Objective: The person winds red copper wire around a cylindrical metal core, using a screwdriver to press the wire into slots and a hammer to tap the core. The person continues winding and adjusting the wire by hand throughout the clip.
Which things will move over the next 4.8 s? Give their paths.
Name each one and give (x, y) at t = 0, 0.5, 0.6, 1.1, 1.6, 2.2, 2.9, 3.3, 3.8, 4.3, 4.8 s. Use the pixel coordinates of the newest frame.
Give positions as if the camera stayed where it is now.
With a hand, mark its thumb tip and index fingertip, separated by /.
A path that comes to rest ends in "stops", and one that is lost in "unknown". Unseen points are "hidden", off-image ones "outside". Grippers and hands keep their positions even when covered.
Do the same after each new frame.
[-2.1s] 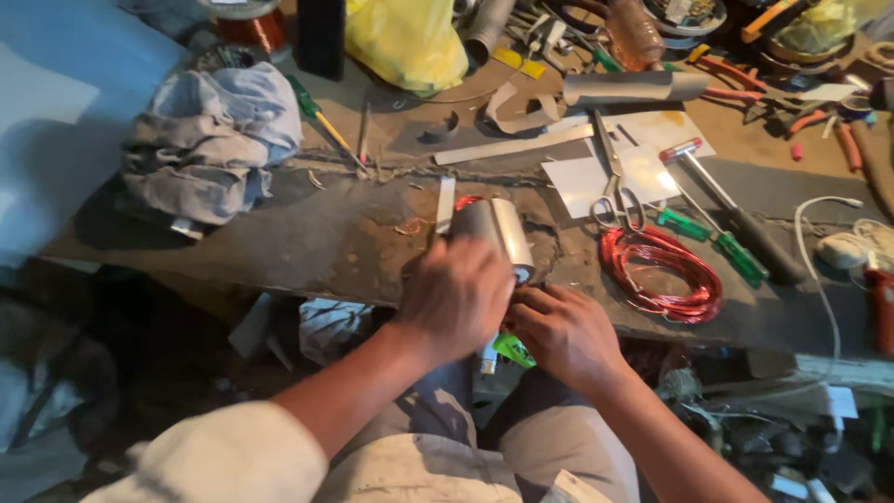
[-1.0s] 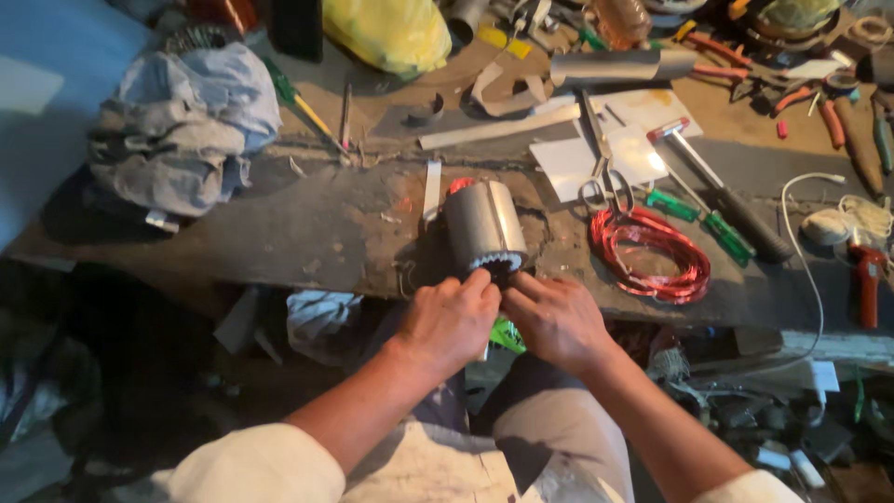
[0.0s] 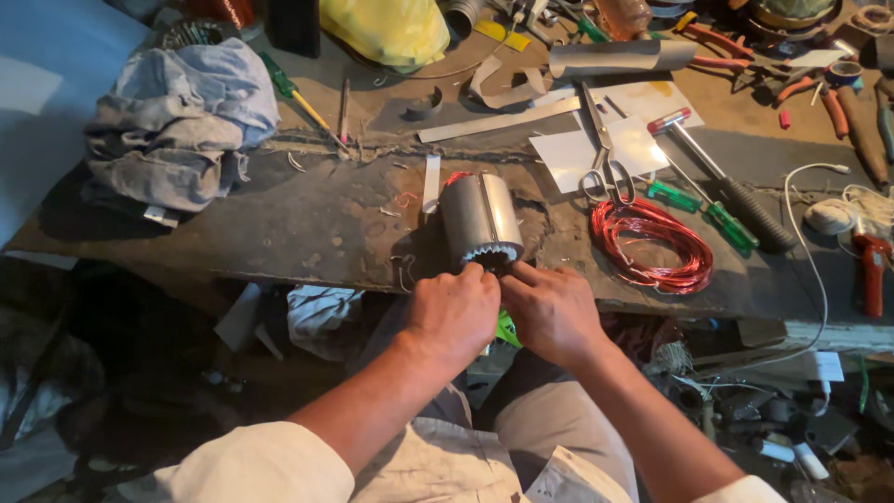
left hand: (488, 293)/(479, 291) (513, 201)/(511, 177) (539, 188)/(535, 162) (534, 194)/(522, 198) (532, 206)/(513, 205) (530, 212)/(466, 155) (512, 232)/(454, 160) (474, 267)/(465, 147) (462, 217)/(536, 206) (481, 248)/(496, 194) (470, 247)/(495, 191)
right hand: (506, 306)/(511, 298) (510, 332)/(514, 289) (489, 345)/(503, 287) (475, 360)/(485, 290) (492, 296)/(485, 282) (479, 370)/(484, 355) (497, 358)/(496, 360) (497, 357)/(497, 360) (496, 369)/(499, 368) (504, 291)/(484, 262) (478, 292)/(477, 278)

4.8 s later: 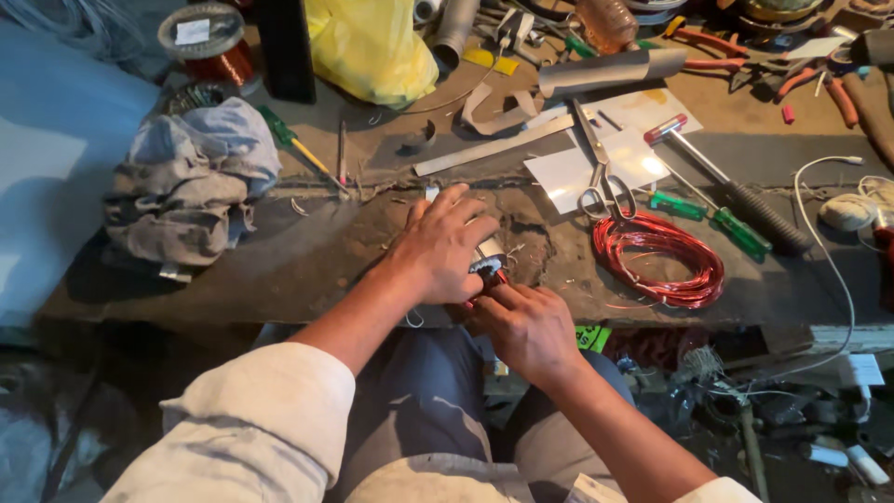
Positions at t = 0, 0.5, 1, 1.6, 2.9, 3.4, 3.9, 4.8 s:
left hand: (471, 278)/(491, 221) (505, 264)/(495, 224) (498, 263)/(488, 214) (486, 315)/(472, 300) (474, 319)/(472, 297) (482, 316)/(475, 306) (486, 312)/(476, 300) (478, 305)/(466, 304)
right hand: (483, 323)/(480, 310) (485, 325)/(487, 315) (488, 326)/(487, 313) (501, 319)/(494, 294) (524, 328)/(523, 320) (500, 325)/(490, 313) (501, 322)/(492, 304) (501, 321)/(492, 304)

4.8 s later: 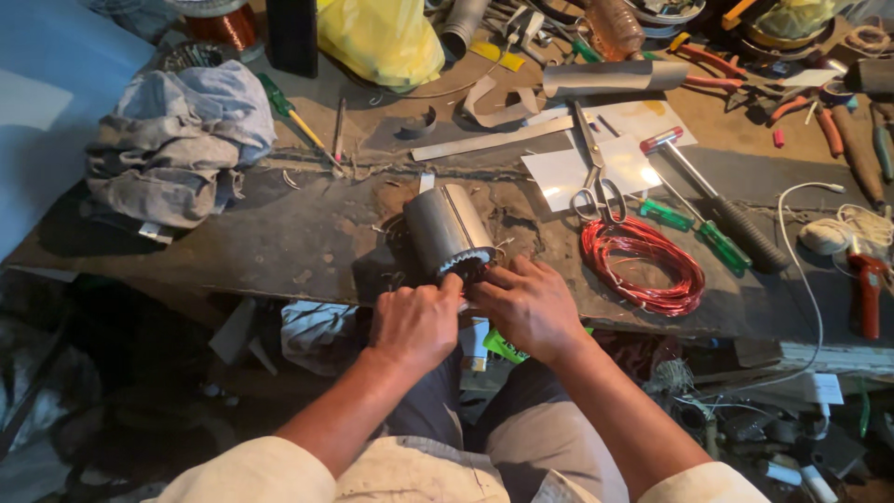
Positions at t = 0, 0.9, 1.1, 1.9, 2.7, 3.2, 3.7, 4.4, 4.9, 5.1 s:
red-tipped hammer with black grip: (715, 200) (715, 200) (715, 200) (723, 182) (601, 356) (547, 404) (502, 388) (522, 392) (502, 391) (500, 395)
left hand: (461, 295)/(449, 293) (505, 219)/(481, 211) (505, 219)/(480, 207) (505, 201)/(484, 204) (505, 198)/(482, 194) (498, 198)/(478, 203) (493, 193)/(473, 197) stops
right hand: (482, 313)/(475, 295) (441, 407)/(461, 309) (465, 345)/(457, 297) (717, 196)/(726, 184) (594, 366)/(559, 342) (550, 411)/(560, 360) (506, 400)/(507, 362) (516, 405)/(525, 348) (500, 402)/(501, 351) (493, 402)/(502, 354)

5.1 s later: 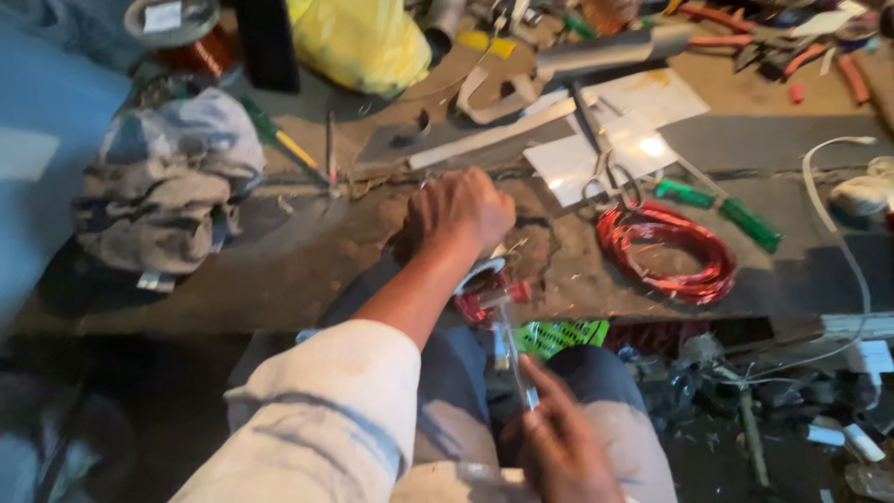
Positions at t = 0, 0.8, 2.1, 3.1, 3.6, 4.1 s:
cylindrical metal core with red copper windings: (465, 246) (466, 248) (491, 223) (436, 255) stops
red-tipped hammer with black grip: (534, 405) (575, 379) (632, 400) (589, 313) (570, 157) (559, 213)
left hand: (499, 194)/(479, 199) (499, 196)/(480, 204) (484, 213)/(494, 196) (408, 205)/(409, 196) (431, 227)/(419, 224) (432, 229)/(425, 222)
right hand: (527, 413)/(530, 360) (583, 401)/(564, 357) (620, 400)/(637, 354) (588, 320)/(580, 267) (602, 196)/(538, 128) (571, 221)/(515, 181)

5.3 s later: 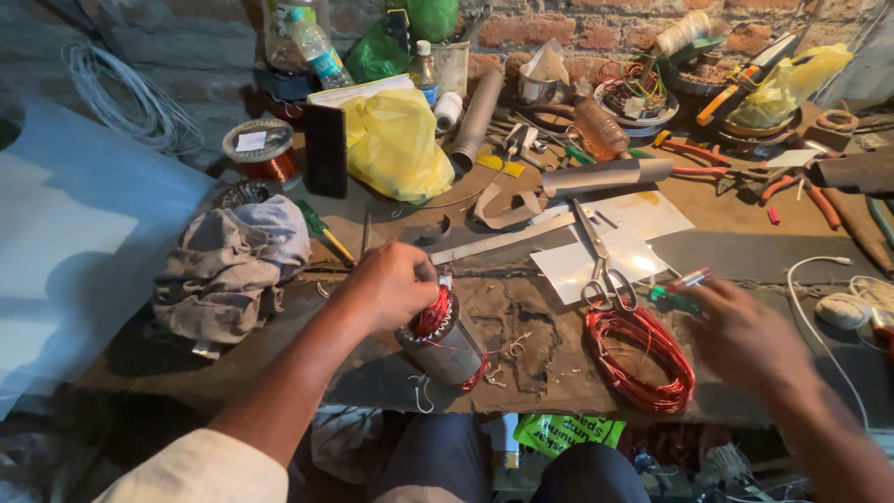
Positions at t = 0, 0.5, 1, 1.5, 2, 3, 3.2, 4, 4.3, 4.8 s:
left hand: (430, 289)/(428, 287) (428, 299)/(425, 293) (432, 303)/(433, 296) (437, 306)/(435, 306) (428, 320)/(430, 310) (427, 320)/(430, 309) (424, 323)/(428, 316) (442, 305)/(440, 301) (447, 310)/(437, 304) (466, 334)/(439, 326)
right hand: (684, 321)/(674, 292) (427, 336)/(438, 274) (429, 332)/(438, 293) (436, 326)/(441, 301) (443, 306)/(448, 294) (441, 292)/(451, 289) (442, 294)/(457, 292) (459, 318)/(437, 284) (485, 314)/(468, 279) (514, 485)/(514, 464)

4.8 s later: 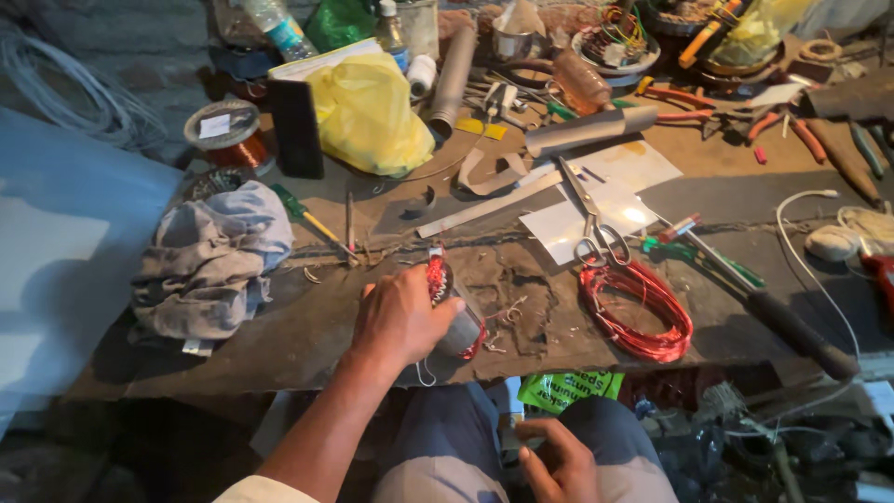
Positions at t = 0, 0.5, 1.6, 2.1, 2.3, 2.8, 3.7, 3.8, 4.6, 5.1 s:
cylindrical metal core with red copper windings: (450, 317) (468, 264) (480, 274) (497, 305) (499, 326) (501, 313) (501, 316) (501, 317) (489, 324) (488, 325)
red-tipped hammer with black grip: (754, 293) (754, 293) (754, 293) (754, 293) (754, 293) (752, 292) (617, 435) (638, 434) (600, 417) (593, 414)
left hand: (461, 303)/(434, 297) (479, 284)/(473, 284) (493, 301)/(485, 295) (550, 379)/(549, 355) (547, 331)/(528, 294) (548, 290)/(519, 290) (537, 284)/(513, 292) (534, 284)/(513, 294) (517, 297)/(515, 299) (514, 299)/(514, 299)
right hand: (522, 444)/(520, 423) (531, 427)/(531, 416) (531, 406)/(525, 380) (538, 427)/(538, 403) (570, 417)/(567, 385) (728, 296)/(746, 276) (618, 444)/(613, 392) (625, 436)/(622, 391) (600, 436)/(574, 372) (601, 442)/(575, 376)

